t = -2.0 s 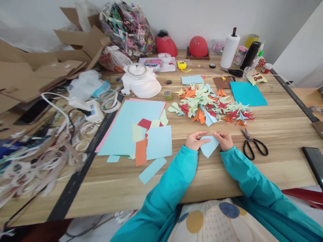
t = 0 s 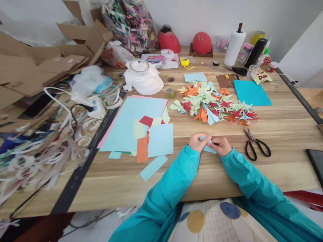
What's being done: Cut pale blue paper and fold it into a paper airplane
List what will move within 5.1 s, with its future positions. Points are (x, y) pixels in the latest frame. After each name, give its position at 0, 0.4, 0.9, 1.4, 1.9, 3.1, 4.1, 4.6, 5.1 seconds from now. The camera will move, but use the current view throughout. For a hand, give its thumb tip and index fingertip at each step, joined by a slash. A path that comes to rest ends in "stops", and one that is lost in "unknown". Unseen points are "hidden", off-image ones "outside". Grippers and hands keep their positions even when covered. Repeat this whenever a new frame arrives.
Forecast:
pale blue folded paper: (208, 147) (208, 143) (209, 140) (211, 141) (211, 142) (213, 143) (213, 146) stops
left hand: (212, 137)/(209, 140) (207, 131)/(209, 137) (209, 135)/(208, 129) (211, 137)/(209, 131) (210, 136)/(210, 130) (213, 140)/(211, 138) (215, 141)/(213, 142) (215, 143)/(212, 144) (216, 144)/(212, 147)
right hand: (207, 145)/(217, 149) (208, 142)/(213, 146) (211, 137)/(210, 136) (211, 138)/(211, 136) (212, 137)/(212, 135) (212, 136)/(211, 137) (211, 138)/(212, 140) (214, 133)/(213, 140) (209, 139)/(213, 141)

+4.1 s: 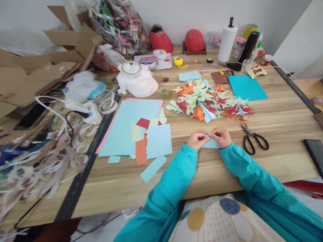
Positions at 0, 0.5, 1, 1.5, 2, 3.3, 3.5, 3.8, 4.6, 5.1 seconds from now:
left hand: (212, 138)/(210, 139) (212, 140)/(210, 141) (213, 140)/(209, 144) (213, 139)/(210, 142) (213, 142)/(211, 143) (212, 139)/(199, 144) (212, 139)/(197, 143) (211, 137)/(196, 142) (211, 140)/(195, 143) (213, 141)/(209, 143)
right hand: (208, 135)/(209, 137) (211, 130)/(210, 137) (206, 136)/(210, 138) (207, 135)/(211, 137) (206, 139)/(214, 143) (209, 136)/(217, 142) (210, 135)/(217, 141) (210, 135)/(217, 141) (211, 134)/(220, 140) (211, 136)/(216, 142)

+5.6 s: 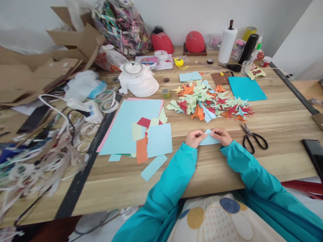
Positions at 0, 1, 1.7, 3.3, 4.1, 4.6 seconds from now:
pale blue folded paper: (209, 138) (208, 143) (208, 144) (207, 146) (207, 144) (210, 139)
left hand: (209, 135)/(204, 138) (211, 137)/(208, 138) (211, 135)/(208, 139) (210, 135)/(209, 131) (210, 136)/(207, 134) (207, 133)/(206, 133)
right hand: (210, 134)/(213, 138) (206, 141)/(210, 144) (206, 143)/(210, 145) (206, 144)/(209, 146) (206, 142)/(211, 144) (212, 129)/(212, 137)

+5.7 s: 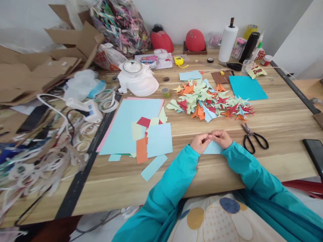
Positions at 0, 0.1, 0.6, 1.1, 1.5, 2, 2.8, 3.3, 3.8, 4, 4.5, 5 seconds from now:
pale blue folded paper: (212, 147) (213, 147) (213, 147) (214, 144) (214, 146) (213, 146) (211, 142) (211, 140) stops
left hand: (214, 140)/(212, 143) (213, 139)/(210, 142) (214, 140)/(213, 142) (212, 137)/(209, 141) (212, 139)/(209, 143) (212, 137)/(208, 142) (209, 135)/(205, 140) (209, 135)/(205, 140) (209, 135)/(206, 140) (209, 136)/(206, 141) (209, 135)/(201, 142) (208, 133)/(205, 139)

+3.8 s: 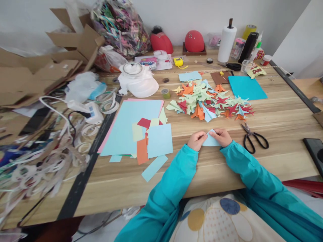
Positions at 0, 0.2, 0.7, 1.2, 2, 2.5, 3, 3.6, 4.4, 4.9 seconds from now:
left hand: (209, 135)/(206, 140) (209, 136)/(206, 141) (209, 135)/(201, 142) (208, 133)/(205, 139) (212, 139)/(207, 142) (208, 134)/(206, 138) (207, 133)/(205, 134) (206, 132)/(203, 132) (210, 136)/(209, 130) (210, 138)/(210, 133)
right hand: (208, 134)/(211, 138) (208, 136)/(210, 139) (209, 134)/(211, 138) (209, 136)/(210, 138) (210, 134)/(211, 140) (210, 134)/(213, 140) (209, 135)/(213, 141) (211, 130)/(214, 138) (210, 134)/(211, 132) (210, 136)/(209, 126)

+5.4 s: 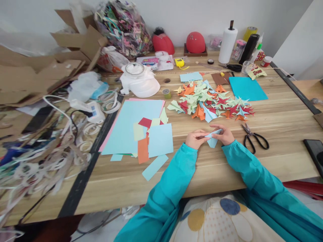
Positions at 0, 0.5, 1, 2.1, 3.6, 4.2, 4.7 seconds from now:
right hand: (210, 136)/(209, 126) (210, 136)/(209, 126) (210, 135)/(211, 125) (211, 133)/(212, 131) (210, 135)/(214, 120) (210, 134)/(213, 122) (210, 135)/(213, 124)

